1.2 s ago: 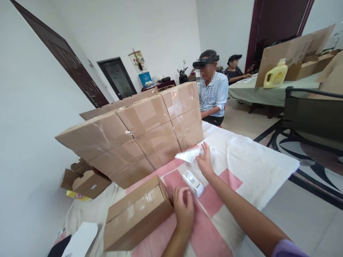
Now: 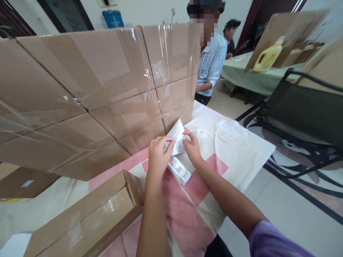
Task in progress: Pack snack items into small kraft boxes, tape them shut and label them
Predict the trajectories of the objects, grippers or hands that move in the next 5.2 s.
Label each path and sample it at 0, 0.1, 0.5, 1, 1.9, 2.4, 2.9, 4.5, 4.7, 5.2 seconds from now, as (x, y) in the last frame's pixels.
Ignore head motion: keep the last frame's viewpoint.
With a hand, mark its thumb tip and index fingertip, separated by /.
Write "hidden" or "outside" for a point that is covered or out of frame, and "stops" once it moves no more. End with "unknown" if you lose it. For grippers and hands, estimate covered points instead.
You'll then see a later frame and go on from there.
white sheet of label stickers: (176, 138) (175, 141) (180, 141) (186, 143) stops
small white label sticker: hidden hidden (169, 145) (176, 145) (171, 160) (146, 203) (141, 201) (141, 205) stops
small taped kraft box: (88, 218) (88, 218) (88, 218) (88, 218) (88, 218) (106, 221) (103, 223) (116, 216) stops
left hand: (172, 143)/(173, 143) (169, 142)/(167, 135) (165, 143)/(163, 133) (173, 153)/(172, 137) (88, 200)/(67, 180) (77, 203)/(84, 196) (78, 208)/(83, 200) (83, 208)/(86, 199) (83, 208)/(85, 199) (82, 208)/(84, 201)
right hand: (183, 142)/(183, 136) (185, 142)/(184, 138) (191, 140)/(192, 138) (177, 152)/(174, 152) (172, 160)/(173, 164) (142, 214)/(148, 199) (141, 203)/(146, 198) (140, 211)/(142, 206) (143, 210)/(142, 205) (145, 205)/(140, 189)

